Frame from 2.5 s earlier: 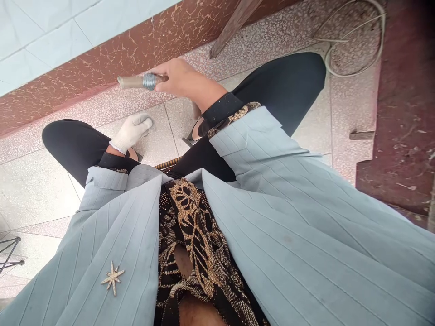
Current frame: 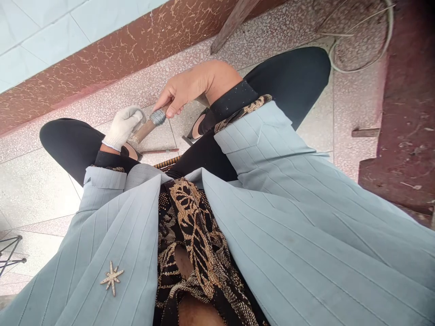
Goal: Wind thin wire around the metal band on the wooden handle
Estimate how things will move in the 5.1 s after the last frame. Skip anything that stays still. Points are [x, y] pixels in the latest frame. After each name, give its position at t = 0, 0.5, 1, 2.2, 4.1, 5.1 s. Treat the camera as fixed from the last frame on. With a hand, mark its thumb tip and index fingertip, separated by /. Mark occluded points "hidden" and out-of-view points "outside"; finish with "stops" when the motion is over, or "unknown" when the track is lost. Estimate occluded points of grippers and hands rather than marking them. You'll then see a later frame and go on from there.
crooked wooden handle with metal wire band: [163, 112] [158, 87] [156, 96] [150, 68] [152, 86] [153, 73]
thin reddish stick spool of wire: [154, 150] [142, 141] [139, 135] [141, 148] [146, 141] [142, 141]
left hand: [145, 111]/[142, 120] [148, 119]/[146, 127] [138, 107]/[138, 116] [150, 115]/[147, 124] [144, 112]/[144, 121] [149, 115]/[146, 124]
right hand: [168, 117]/[152, 118] [162, 95]/[158, 93] [157, 107]/[138, 102] [147, 78]/[142, 75] [155, 95]/[151, 98] [149, 82]/[151, 85]

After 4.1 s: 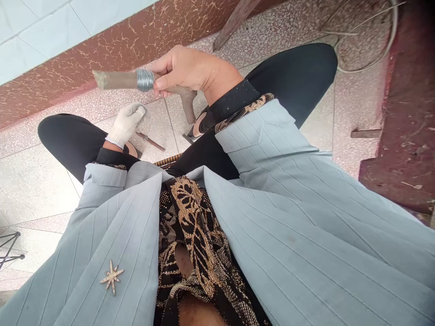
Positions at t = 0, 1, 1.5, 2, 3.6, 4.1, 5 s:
crooked wooden handle with metal wire band: [154, 81] [155, 68] [167, 122] [158, 72] [153, 80] [148, 76] outside
thin reddish stick spool of wire: [147, 139] [143, 139] [140, 139] hidden hidden [156, 131] [137, 111]
left hand: [145, 108]/[145, 118] [150, 111]/[147, 120] [149, 116]/[146, 122] unknown
right hand: [157, 91]/[152, 94] [150, 77]/[153, 79] [173, 120]/[169, 124] [156, 91]/[148, 90] [151, 90]/[154, 93] [155, 76]/[138, 88] outside

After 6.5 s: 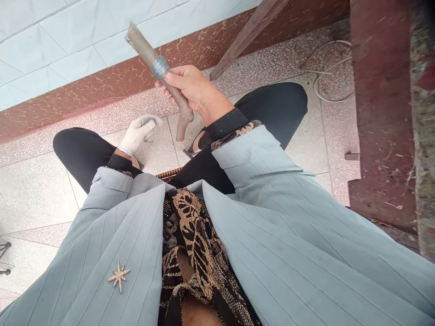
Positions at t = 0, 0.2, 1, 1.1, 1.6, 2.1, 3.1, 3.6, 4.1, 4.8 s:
crooked wooden handle with metal wire band: [165, 77] [164, 101] [170, 126] [169, 131] [168, 120] [160, 112] [155, 100] [171, 64] [171, 65] [189, 48]
thin reddish stick spool of wire: [149, 139] [148, 142] [150, 144] [151, 143] [152, 139] [156, 135] [141, 122] [153, 118] [143, 128] [153, 133]
left hand: [157, 119]/[158, 124] [156, 129]/[156, 130] [154, 130]/[151, 133] [152, 126]/[149, 130] [156, 134]/[154, 137] [150, 109]/[159, 121] [139, 110]/[141, 104] [157, 130]/[155, 110] [153, 128]/[152, 114] [150, 135]/[157, 130]
right hand: [155, 77]/[160, 85] [161, 112]/[169, 108] [176, 128]/[174, 127] [172, 137]/[168, 137] [175, 124]/[175, 125] [162, 115]/[152, 117] [151, 105]/[148, 107] [162, 62]/[166, 66] [162, 65]/[166, 69] [183, 45]/[179, 47]

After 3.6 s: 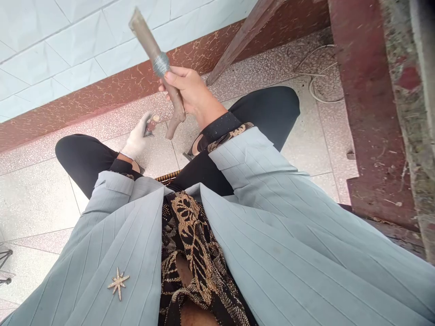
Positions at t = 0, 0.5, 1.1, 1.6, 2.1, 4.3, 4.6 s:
crooked wooden handle with metal wire band: [166, 74] [166, 76] [182, 59] [167, 73] [145, 114] [150, 84] [142, 59]
thin reddish stick spool of wire: [151, 125] [141, 134] [152, 138] [154, 138] [145, 125] stops
left hand: [155, 135]/[154, 117] [151, 133]/[151, 121] [149, 141]/[156, 136] [151, 128]/[153, 131] [146, 118]/[149, 121] [129, 94]/[129, 104] [125, 86]/[127, 96]
right hand: [158, 73]/[162, 76] [157, 76]/[161, 79] [177, 57]/[173, 59] [164, 71]/[162, 74] [140, 119]/[141, 120] [154, 89]/[160, 88] [133, 75]/[142, 78]

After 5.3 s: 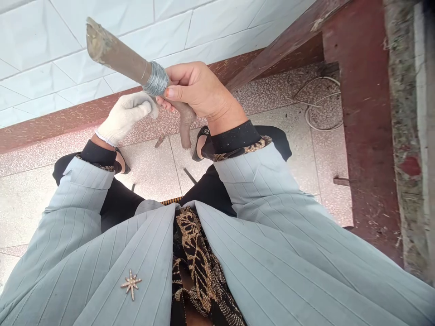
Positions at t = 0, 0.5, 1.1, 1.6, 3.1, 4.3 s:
crooked wooden handle with metal wire band: [165, 88] [174, 72] [182, 64] [188, 59] [200, 53] [186, 54]
thin silver wire strand: hidden [154, 92] [158, 94] [162, 92] [161, 86] [164, 90]
left hand: [155, 107]/[150, 113] [151, 92]/[160, 105] [157, 124]/[158, 125] [157, 119]/[159, 126] [157, 106]/[153, 111] [152, 125]/[158, 124]
right hand: [155, 90]/[159, 98] [166, 80]/[169, 85] [174, 69]/[175, 72] [181, 60]/[184, 67] [194, 53]/[191, 64] [169, 55]/[180, 68]

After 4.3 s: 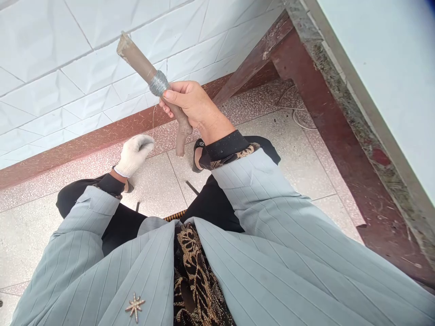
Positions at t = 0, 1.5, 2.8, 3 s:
crooked wooden handle with metal wire band: [164, 92] [157, 126] [156, 129] [161, 110]
thin silver wire strand: [154, 118] [149, 142] [150, 132] [151, 130]
left hand: [148, 146]/[153, 144] [146, 133]/[144, 137] [141, 136]/[143, 140] [156, 149]/[154, 154]
right hand: [151, 96]/[163, 101] [154, 138]/[150, 135] [158, 136]/[156, 135] [159, 118]/[162, 120]

